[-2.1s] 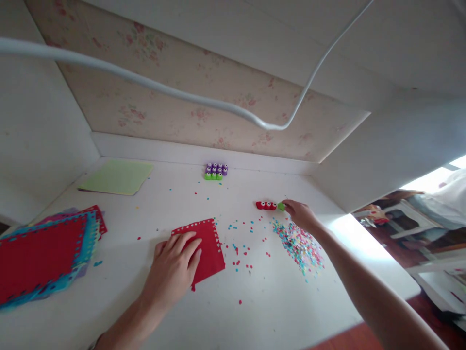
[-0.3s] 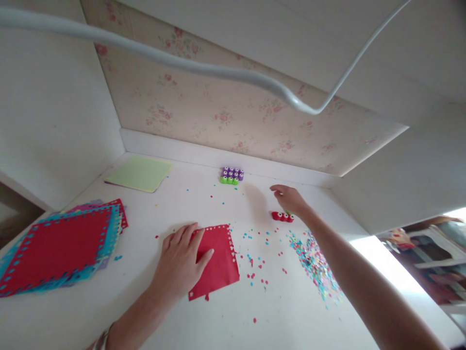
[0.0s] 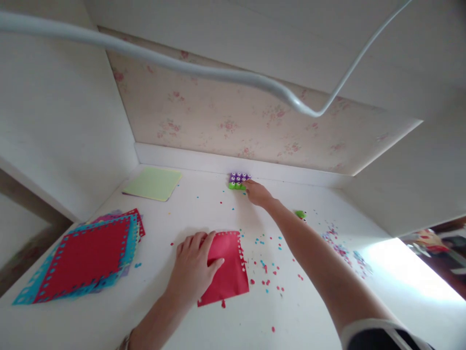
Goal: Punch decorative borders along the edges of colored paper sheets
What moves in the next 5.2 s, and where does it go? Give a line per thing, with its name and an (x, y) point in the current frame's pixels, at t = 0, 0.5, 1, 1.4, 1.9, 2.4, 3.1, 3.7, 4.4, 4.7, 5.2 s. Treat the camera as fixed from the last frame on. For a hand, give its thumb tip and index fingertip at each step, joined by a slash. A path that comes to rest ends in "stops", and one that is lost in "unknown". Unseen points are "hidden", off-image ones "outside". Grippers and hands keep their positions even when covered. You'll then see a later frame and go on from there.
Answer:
small red paper sheet with punched border: (224, 266) (222, 257) (226, 247) (229, 242) (233, 244) (235, 246) (236, 247) (236, 254) stops
green craft punch: (243, 187) (260, 208) (258, 254) (263, 254) (263, 255) (261, 261) (259, 266) (256, 270) (253, 269) stops
left hand: (216, 254)/(217, 232) (216, 240)/(214, 239) (229, 259)/(227, 242) (231, 255)/(230, 250) (231, 256)/(231, 253) (230, 258)/(229, 258) (232, 259)/(230, 258) (232, 266)/(230, 246) (238, 280)/(240, 266) stops
right hand: (247, 191)/(240, 184) (261, 207)/(258, 205) (262, 260)/(255, 251) (269, 258)/(260, 248) (265, 260)/(260, 249) (263, 267)/(257, 254) (260, 271)/(256, 260) (259, 270)/(256, 263) (255, 266)/(272, 281) (256, 267)/(273, 279) (256, 267)/(275, 274)

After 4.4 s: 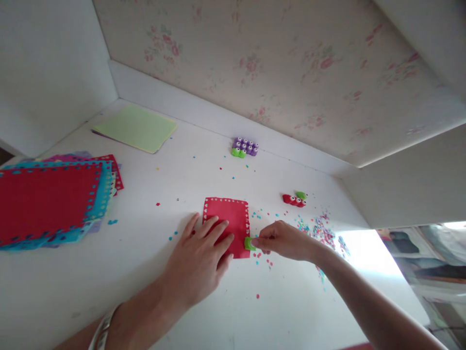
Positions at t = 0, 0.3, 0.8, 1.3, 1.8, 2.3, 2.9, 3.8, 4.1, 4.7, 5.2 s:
small red paper sheet with punched border: (228, 224) (229, 223) (229, 224) (227, 222) (227, 222) (225, 222) (224, 224) (224, 224) (221, 224) (218, 205) (222, 206)
green craft punch: (250, 243) (250, 244) (250, 243) (250, 243) (266, 248) (276, 241) (302, 191) (297, 194) stops
green craft punch: (241, 154) (241, 154) (241, 154) (241, 154) (241, 154) (241, 154) (241, 154) (242, 153) (248, 163) (265, 221) (258, 226)
left hand: (232, 252)/(235, 239) (233, 252)/(236, 239) (233, 251)/(236, 238) (233, 252)/(238, 240) (231, 255)/(237, 242) (229, 253)/(236, 239) (227, 244)/(232, 231) (211, 236)/(216, 211) (206, 233)/(216, 204) (223, 220)/(217, 223) (228, 220)/(225, 216)
right hand: (253, 241)/(267, 256) (252, 241)/(268, 255) (252, 241)/(272, 251) (254, 244)/(270, 254) (275, 246)/(277, 250) (288, 245)/(280, 246) (309, 190)/(302, 189) (247, 159)/(241, 148) (250, 165)/(245, 164) (276, 230)/(270, 219) (271, 232)/(262, 220)

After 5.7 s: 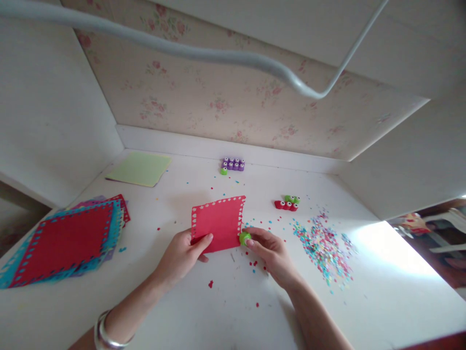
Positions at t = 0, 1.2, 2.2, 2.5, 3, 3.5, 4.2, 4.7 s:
small red paper sheet with punched border: (218, 225) (221, 233) (223, 233) (218, 230) (219, 231) (212, 233) (215, 234) (215, 235)
green craft punch: (245, 238) (239, 254) (237, 254) (237, 254) (243, 260) (250, 265) (290, 205) (284, 197)
left hand: (215, 234)/(217, 232) (225, 256)/(226, 244) (223, 258)/(227, 247) (232, 264)/(238, 246) (237, 268)/(248, 252) (227, 261)/(231, 250) (218, 252)/(224, 243) (215, 247)/(219, 236)
right hand: (248, 241)/(244, 231) (243, 256)/(256, 264) (241, 257)/(254, 265) (243, 256)/(257, 260) (244, 258)/(253, 263) (257, 265)/(258, 261) (293, 210)/(286, 206) (293, 198)/(281, 197)

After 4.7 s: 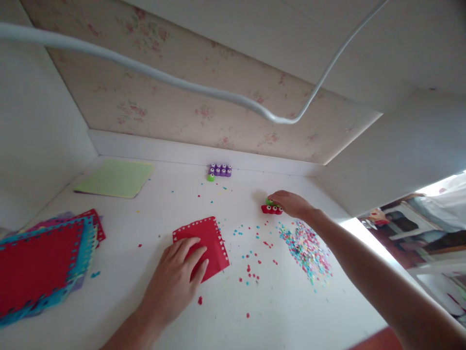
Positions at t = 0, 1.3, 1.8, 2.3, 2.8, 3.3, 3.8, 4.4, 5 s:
small red paper sheet with punched border: (203, 247) (198, 246) (201, 245) (198, 246) (198, 245) (196, 246) (196, 247) (196, 248) (194, 259)
green craft punch: (211, 178) (232, 247) (238, 267) (231, 267) (228, 270) (231, 266) (227, 267) (227, 268) (232, 266)
left hand: (203, 260)/(207, 248) (205, 277)/(212, 269) (209, 279)/(221, 264) (211, 283)/(219, 263) (210, 282)/(217, 263) (211, 281)/(217, 264) (211, 281)/(216, 264) (210, 281)/(216, 264) (216, 285)/(222, 270)
right hand: (278, 203)/(267, 202) (233, 248)/(231, 241) (238, 275)/(237, 262) (231, 276)/(230, 262) (228, 277)/(229, 264) (231, 273)/(232, 257) (227, 275)/(228, 262) (225, 276)/(226, 263) (236, 272)/(230, 261)

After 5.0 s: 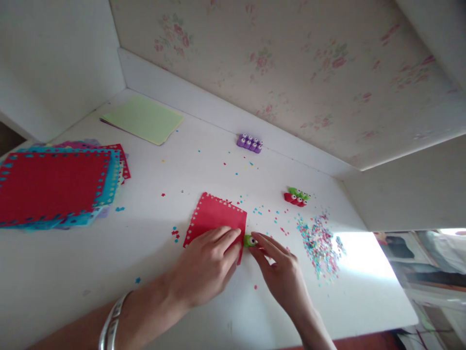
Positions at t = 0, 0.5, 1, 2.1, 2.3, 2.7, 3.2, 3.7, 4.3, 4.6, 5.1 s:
small red paper sheet with punched border: (216, 223) (219, 227) (224, 233) (227, 250) (227, 251) (227, 251) (227, 252) (229, 253) (226, 251) (226, 251) (222, 234)
green craft punch: (250, 240) (248, 236) (248, 231) (247, 230) (247, 231) (247, 230) (248, 230) (250, 231) (263, 238) (264, 237) (300, 186)
left hand: (237, 254)/(243, 242) (242, 254)/(239, 237) (247, 269)/(242, 239) (241, 280)/(243, 262) (241, 281)/(243, 263) (241, 282)/(243, 264) (240, 282)/(244, 265) (243, 287)/(247, 266) (240, 272)/(245, 260) (238, 264)/(246, 257) (223, 249)/(243, 247)
right hand: (256, 248)/(250, 236) (255, 242)/(248, 232) (254, 236)/(248, 228) (252, 228)/(250, 228) (251, 228)/(250, 228) (249, 228)/(250, 228) (249, 228)/(251, 230) (249, 229)/(253, 230) (268, 234)/(263, 231) (270, 239)/(265, 236) (307, 188)/(301, 185)

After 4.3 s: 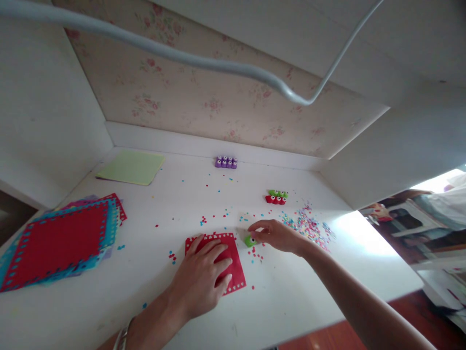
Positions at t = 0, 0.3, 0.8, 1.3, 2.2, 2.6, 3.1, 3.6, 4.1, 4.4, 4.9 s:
small red paper sheet with punched border: (219, 261) (219, 261) (214, 247) (214, 247) (213, 252) (211, 251) (214, 249) (212, 251) (219, 253) (220, 253) (218, 259)
green craft punch: (249, 241) (248, 239) (272, 189) (268, 193) stops
purple craft punch: (234, 165) (234, 165) (234, 165) (234, 165) (242, 180) (244, 213) (238, 225) (237, 228) (235, 234) stops
left hand: (231, 274)/(235, 263) (229, 267)/(235, 260) (214, 258)/(231, 253) (224, 255)/(229, 248) (210, 246)/(207, 218) (208, 233)/(208, 227) (209, 228)/(207, 222) (209, 230)/(207, 223) (210, 241)/(212, 220) (224, 253)/(225, 236) (227, 258)/(228, 240)
right hand: (251, 236)/(248, 235) (253, 239)/(250, 239) (278, 188)/(274, 187) (271, 188)/(265, 189) (242, 177)/(241, 178) (248, 214)/(246, 211) (245, 228)/(239, 220) (242, 230)/(237, 223) (237, 230)/(235, 229) (238, 231)/(245, 240) (234, 234)/(250, 240)

